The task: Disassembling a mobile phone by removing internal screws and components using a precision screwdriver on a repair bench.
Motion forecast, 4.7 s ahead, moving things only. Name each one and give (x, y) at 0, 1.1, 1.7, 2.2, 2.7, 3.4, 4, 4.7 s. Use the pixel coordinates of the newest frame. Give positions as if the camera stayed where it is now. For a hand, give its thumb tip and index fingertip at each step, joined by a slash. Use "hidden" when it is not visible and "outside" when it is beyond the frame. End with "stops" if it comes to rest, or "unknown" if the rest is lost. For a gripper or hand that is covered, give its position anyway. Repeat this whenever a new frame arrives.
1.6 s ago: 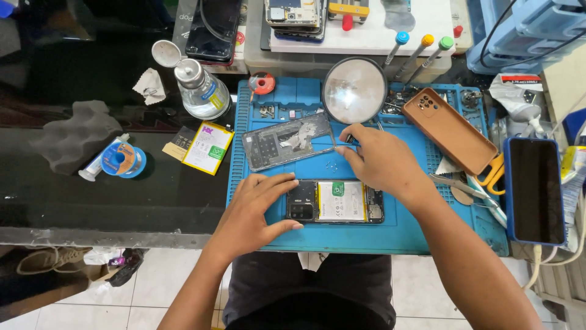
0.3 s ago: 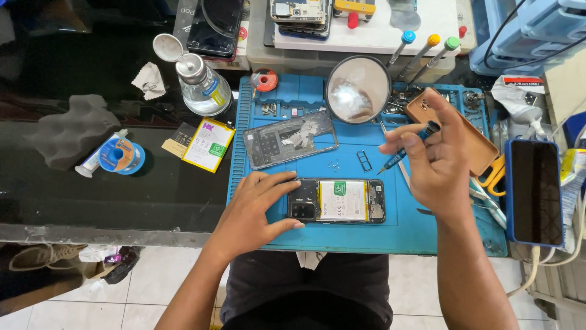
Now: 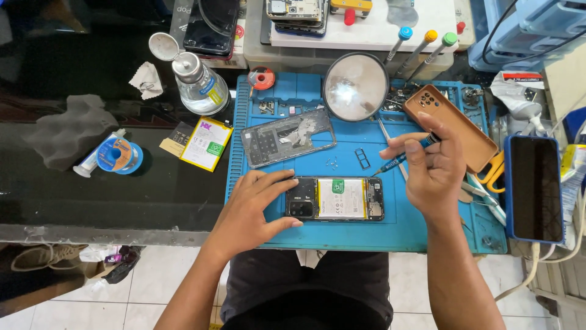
blue precision screwdriver: (403, 157) (397, 157) (396, 157) (398, 156) (385, 164) (386, 166) (387, 165) (394, 162)
right hand: (413, 142)/(422, 116) (401, 143)/(403, 125) (397, 142)/(400, 125) (396, 142)/(403, 123) (370, 159)/(375, 139) (379, 164)/(381, 141) (388, 163)/(384, 135) (388, 167)/(394, 132)

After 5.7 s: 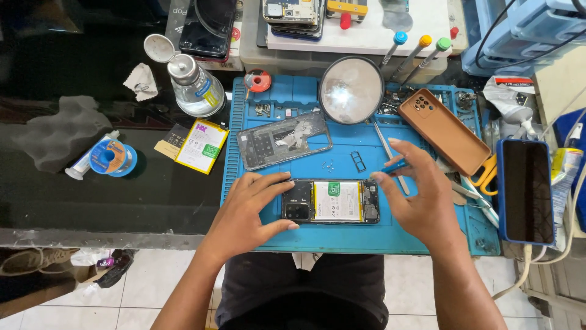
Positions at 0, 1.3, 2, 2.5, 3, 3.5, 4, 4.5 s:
blue precision screwdriver: (392, 163) (395, 163) (398, 165) (395, 165) (390, 163) (426, 164) (427, 170) (419, 168)
left hand: (295, 225)/(294, 186) (295, 224)/(294, 185) (295, 225)/(294, 186) (336, 188)/(336, 173) (339, 176)/(337, 175) (327, 161)/(328, 158) (325, 157)/(329, 153) (306, 158)/(313, 155)
right hand: (382, 175)/(396, 139) (386, 170)/(406, 131) (390, 176)/(408, 135) (389, 172)/(428, 131) (381, 168)/(419, 131) (420, 163)/(460, 137) (419, 170)/(458, 145) (409, 172)/(454, 140)

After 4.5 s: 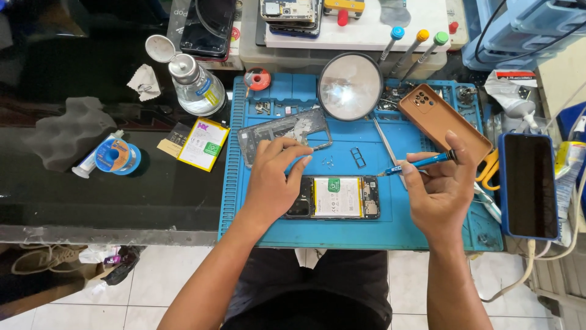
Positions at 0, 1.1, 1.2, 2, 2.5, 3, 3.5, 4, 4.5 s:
blue precision screwdriver: (418, 164) (419, 168) (420, 168) (421, 168) (419, 167) (408, 165) (394, 166) stops
left hand: (305, 155)/(313, 153) (303, 154)/(310, 154) (305, 153)/(313, 151) (324, 155)/(325, 155) (321, 163)/(324, 158) (294, 193)/(295, 186) stops
right hand: (409, 168)/(453, 135) (410, 169)/(448, 140) (409, 169)/(448, 140) (410, 168)/(449, 141) (409, 169)/(448, 140) (398, 166)/(431, 133) (387, 157)/(395, 137) (385, 162)/(393, 142) (398, 163)/(405, 134)

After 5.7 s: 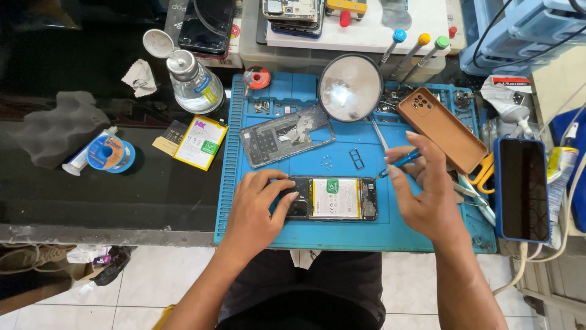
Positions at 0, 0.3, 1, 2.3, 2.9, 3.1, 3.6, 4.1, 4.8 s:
blue precision screwdriver: (401, 162) (400, 162) (403, 162) (405, 161) (404, 162) (403, 162) (405, 163) (414, 164) (410, 164)
left hand: (293, 193)/(293, 187) (293, 193)/(293, 187) (293, 192)/(294, 187) (293, 192)/(294, 187) (293, 192)/(294, 187) (293, 192)/(294, 187) (293, 192)/(294, 187) (315, 189)/(316, 183) (326, 161)/(325, 164)
right hand: (393, 171)/(410, 134) (391, 171)/(410, 134) (397, 170)/(416, 133) (386, 176)/(422, 131) (393, 172)/(420, 128) (395, 172)/(420, 129) (397, 171)/(421, 132) (405, 170)/(445, 134) (403, 167)/(448, 133)

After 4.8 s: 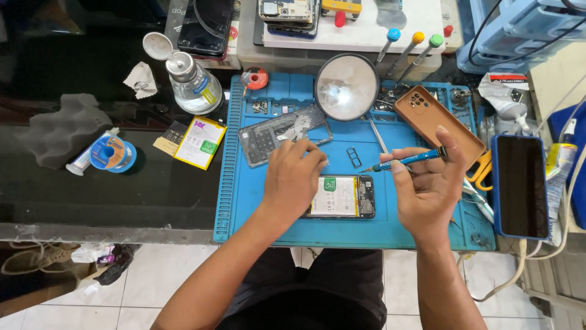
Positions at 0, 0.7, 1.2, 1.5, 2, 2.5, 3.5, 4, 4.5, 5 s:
blue precision screwdriver: (406, 161) (422, 168) (413, 167) (403, 165) (394, 163) (384, 171) (388, 166) (391, 166) (397, 166) (396, 165)
left hand: (323, 160)/(323, 163) (320, 154)/(322, 155) (291, 183)/(291, 176) (286, 190)/(285, 181) stops
right hand: (399, 164)/(443, 131) (416, 169)/(461, 139) (401, 171)/(450, 140) (394, 168)/(435, 136) (380, 171)/(411, 139) (376, 169)/(390, 150) (385, 167)/(402, 142) (380, 175)/(407, 142) (386, 173)/(418, 140) (387, 173)/(419, 138)

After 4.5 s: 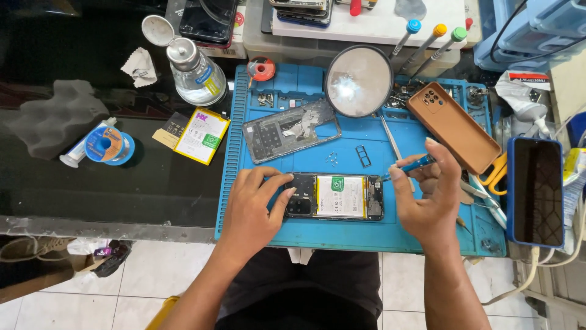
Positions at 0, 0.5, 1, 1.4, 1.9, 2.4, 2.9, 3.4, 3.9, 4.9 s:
blue precision screwdriver: (410, 167) (409, 166) (410, 166) (409, 168) (409, 167) (409, 166) (400, 164) (424, 165) (429, 174) (405, 177)
left hand: (290, 189)/(291, 179) (290, 190)/(291, 179) (290, 189)/(291, 180) (290, 189)/(291, 180) (290, 189)/(292, 180) (290, 189)/(291, 179) (351, 181)/(352, 177) (329, 161)/(331, 163) (304, 179)/(302, 170) (297, 183)/(297, 174)
right hand: (398, 174)/(434, 141) (399, 174)/(437, 139) (400, 175)/(438, 138) (395, 176)/(435, 142) (397, 175)/(435, 139) (399, 176)/(434, 139) (392, 171)/(447, 137) (415, 168)/(472, 141) (417, 175)/(486, 152) (402, 176)/(420, 168)

